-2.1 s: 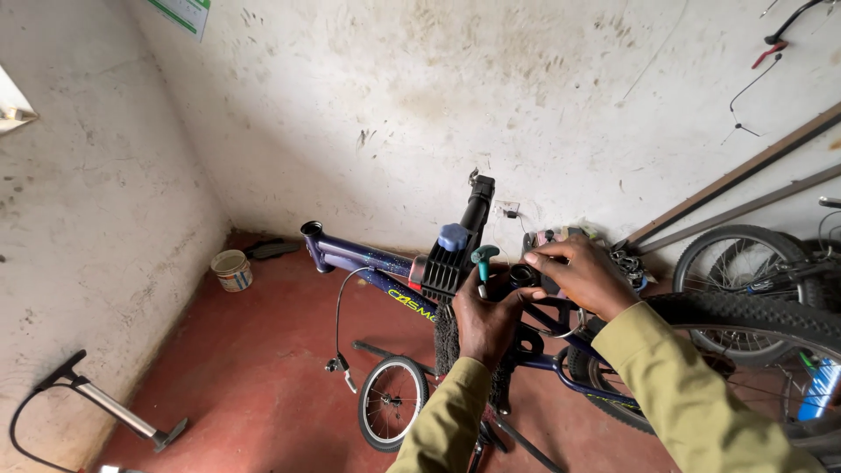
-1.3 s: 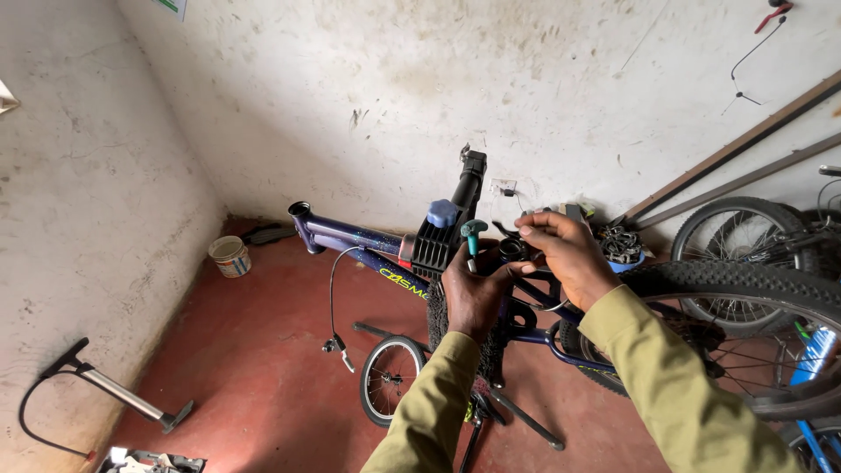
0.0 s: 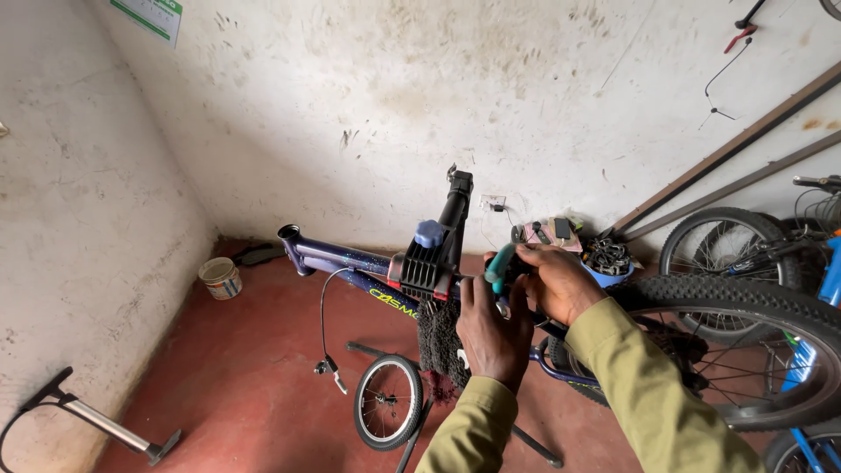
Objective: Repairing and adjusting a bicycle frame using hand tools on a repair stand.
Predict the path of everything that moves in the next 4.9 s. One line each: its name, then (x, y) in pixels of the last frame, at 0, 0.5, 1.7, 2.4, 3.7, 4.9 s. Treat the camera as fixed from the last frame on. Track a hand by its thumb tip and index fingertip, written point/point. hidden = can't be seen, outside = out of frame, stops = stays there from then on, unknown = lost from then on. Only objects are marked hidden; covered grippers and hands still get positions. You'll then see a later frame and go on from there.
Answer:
teal T-handle hex key: (499, 273) (471, 274) (458, 284) (475, 275) (466, 284) (468, 282)
silver combination wrench: (503, 307) (506, 347) (515, 353) (526, 370) (524, 372) (530, 360)
left hand: (520, 278)/(497, 287) (497, 271)/(514, 293) (494, 276)/(508, 287) (507, 274)/(525, 293) (513, 278)/(519, 294) (505, 278)/(522, 286)

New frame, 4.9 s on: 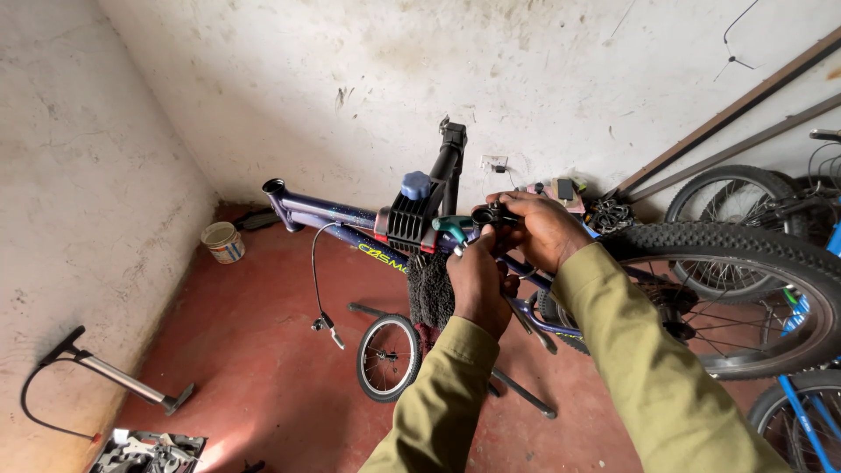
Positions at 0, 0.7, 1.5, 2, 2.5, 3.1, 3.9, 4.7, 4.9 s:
teal T-handle hex key: (455, 231) (450, 241) (448, 241) (445, 234) (444, 222) (420, 244) (320, 348) (327, 331) (327, 327)
silver combination wrench: (515, 307) (518, 303) (522, 307) (509, 304) (491, 320) (475, 324) (388, 406) (371, 400) (361, 399)
black quick-release lever with bolt: (501, 212) (502, 212) (505, 211) (505, 208) (503, 208) (525, 177) (392, 343) (376, 335) (368, 334)
left hand: (492, 227)/(509, 235) (496, 232)/(497, 234) (499, 228)/(494, 238) (498, 231)/(487, 240) (475, 245)/(497, 235) (440, 272)/(471, 232) (364, 356)/(389, 316) (364, 333)/(378, 325) (360, 333)/(373, 327)
right hand: (498, 199)/(489, 197) (502, 191)/(493, 193) (501, 185)/(493, 188) (503, 185)/(495, 188) (498, 183)/(492, 184) (516, 161)/(518, 166) (382, 326)/(388, 327) (376, 367)/(379, 351) (365, 370)/(369, 349)

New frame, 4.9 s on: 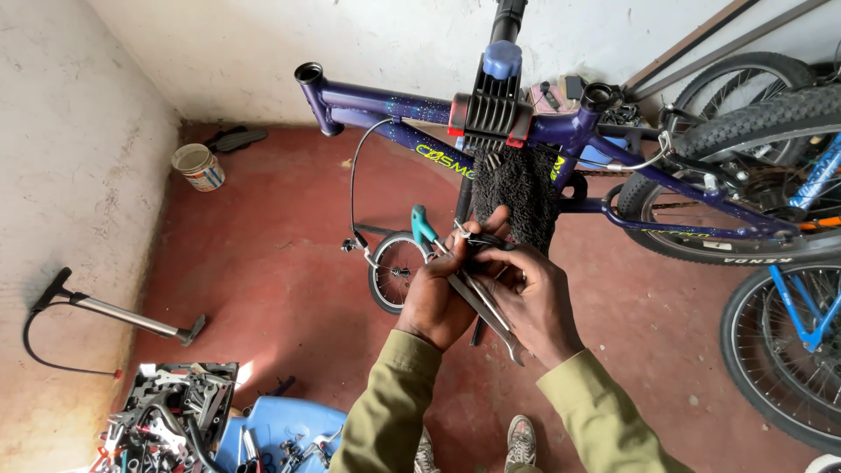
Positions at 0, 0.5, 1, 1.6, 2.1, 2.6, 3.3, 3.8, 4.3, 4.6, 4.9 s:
teal T-handle hex key: (427, 234) (440, 220) (453, 220) (460, 188) (461, 191) (456, 204) (465, 214) (484, 215) (505, 218) (505, 216) (516, 214)
silver combination wrench: (480, 306) (482, 306) (486, 315) (491, 268) (486, 265) (479, 270) (487, 311) (482, 288) stops
black quick-release lever with bolt: (474, 238) (488, 233) (503, 236) (512, 203) (506, 205) (504, 226) (509, 244) (520, 248) (533, 255) (534, 253) (543, 255)
left hand: (468, 237)/(482, 230) (480, 232)/(494, 225) (493, 234)/(509, 227) (501, 206)/(525, 189) (499, 197)/(523, 192) (499, 222)/(522, 211) (508, 259)/(526, 227) (538, 261)/(542, 234) (555, 269)/(560, 247) (536, 262)/(546, 240) (545, 267)/(554, 249)
right hand: (472, 277)/(476, 254) (479, 270)/(477, 251) (488, 273)/(485, 262) (496, 241)/(491, 226) (492, 241)/(488, 224) (496, 251)/(496, 239) (529, 246)/(523, 243) (530, 231)/(526, 228) (543, 237)/(542, 230) (567, 224)/(553, 224) (564, 237)/(557, 222)

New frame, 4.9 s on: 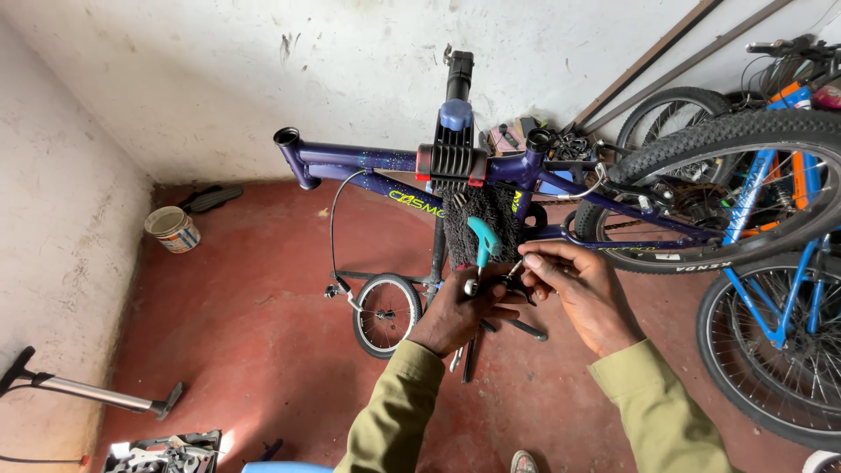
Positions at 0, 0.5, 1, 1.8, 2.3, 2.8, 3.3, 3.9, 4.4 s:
teal T-handle hex key: (484, 244) (484, 242) (488, 243) (509, 241) (511, 238) (499, 237) (491, 237) stops
silver combination wrench: (463, 322) (464, 323) (465, 324) (484, 330) (490, 329) (488, 325) (497, 325) (515, 322) (515, 319)
black quick-release lever with bolt: (513, 279) (516, 282) (518, 286) (537, 287) (545, 278) (537, 275) (537, 267) (546, 270) (541, 264)
left hand: (515, 289)/(522, 272) (506, 285)/(522, 272) (506, 288)/(524, 275) (533, 287)/(554, 273) (535, 282)/(553, 267) (528, 276)/(547, 263) (527, 270)/(546, 261) (534, 269)/(552, 258) (530, 267)/(544, 256)
right hand: (528, 260)/(520, 247) (537, 268)/(529, 250) (543, 274)/(535, 262) (555, 260)/(553, 265) (561, 263)/(554, 252) (557, 254)/(549, 247) (564, 259)/(556, 232) (553, 271)/(550, 250) (549, 273)/(552, 262)

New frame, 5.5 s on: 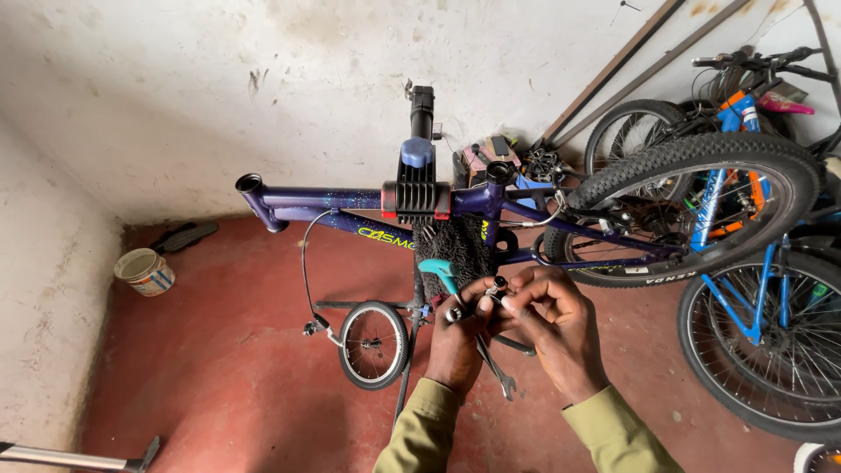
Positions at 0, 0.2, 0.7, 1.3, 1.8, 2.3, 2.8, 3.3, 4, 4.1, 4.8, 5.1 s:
teal T-handle hex key: (444, 277) (441, 266) (432, 259) (433, 263) (435, 264) (436, 266) (437, 270) (443, 257) (446, 187) (451, 184) stops
silver combination wrench: (486, 357) (483, 345) (485, 337) (486, 342) (484, 347) (485, 348) (485, 351) (489, 342) (459, 228) (463, 227) (459, 222) (464, 221)
black quick-release lever with bolt: (499, 292) (494, 278) (490, 270) (489, 270) (491, 276) (490, 279) (492, 283) (499, 268) hidden hidden hidden hidden
left hand: (491, 299)/(498, 283) (491, 281)/(499, 264) (483, 275)/(487, 256) (484, 281)/(492, 260) (485, 286)/(488, 267) (488, 288)/(491, 271) (488, 289)/(493, 273) (491, 278)/(498, 261) (489, 204)/(471, 197) (496, 205)/(472, 198) (493, 209)/(484, 204) (492, 206)/(481, 205)
right hand: (507, 303)/(518, 306) (498, 286)/(494, 253) (482, 275)/(490, 244) (486, 281)/(502, 247) (489, 290)/(494, 257) (490, 295)/(504, 281) (492, 297)/(495, 264) (506, 280)/(502, 252) (478, 180)/(494, 170) (473, 175)/(490, 169) (480, 189)/(498, 185) (482, 191)/(500, 185)

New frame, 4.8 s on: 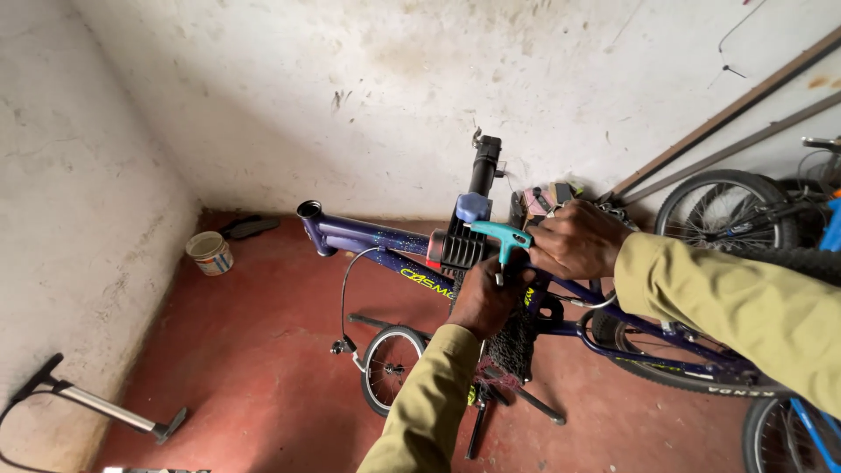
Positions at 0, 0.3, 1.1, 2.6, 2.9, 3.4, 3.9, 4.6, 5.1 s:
teal T-handle hex key: (503, 239) (502, 241) (507, 240) (510, 244) (508, 241) (511, 261) (470, 312) outside outside
silver combination wrench: (499, 280) (504, 281) (505, 279) (508, 288) (508, 285) (518, 304) (548, 401) outside outside
black quick-release lever with bolt: hidden hidden hidden hidden hidden hidden hidden (417, 465) outside
black seatpost clamp collar: hidden hidden hidden hidden hidden (559, 257) (498, 356) outside outside
left hand: (537, 274)/(529, 266) (536, 272)/(525, 267) (529, 281)/(521, 255) (546, 277)/(529, 256) (551, 278)/(533, 251) (559, 279)/(540, 268) (486, 306)/(527, 315) outside/(384, 434) outside
right hand: (526, 253)/(547, 251) (528, 254)/(549, 252) (524, 247)/(537, 240) (577, 176)/(599, 173) (621, 122)/(628, 150) (549, 268)/(555, 244) (582, 278)/(559, 287) (399, 423)/(378, 435) outside

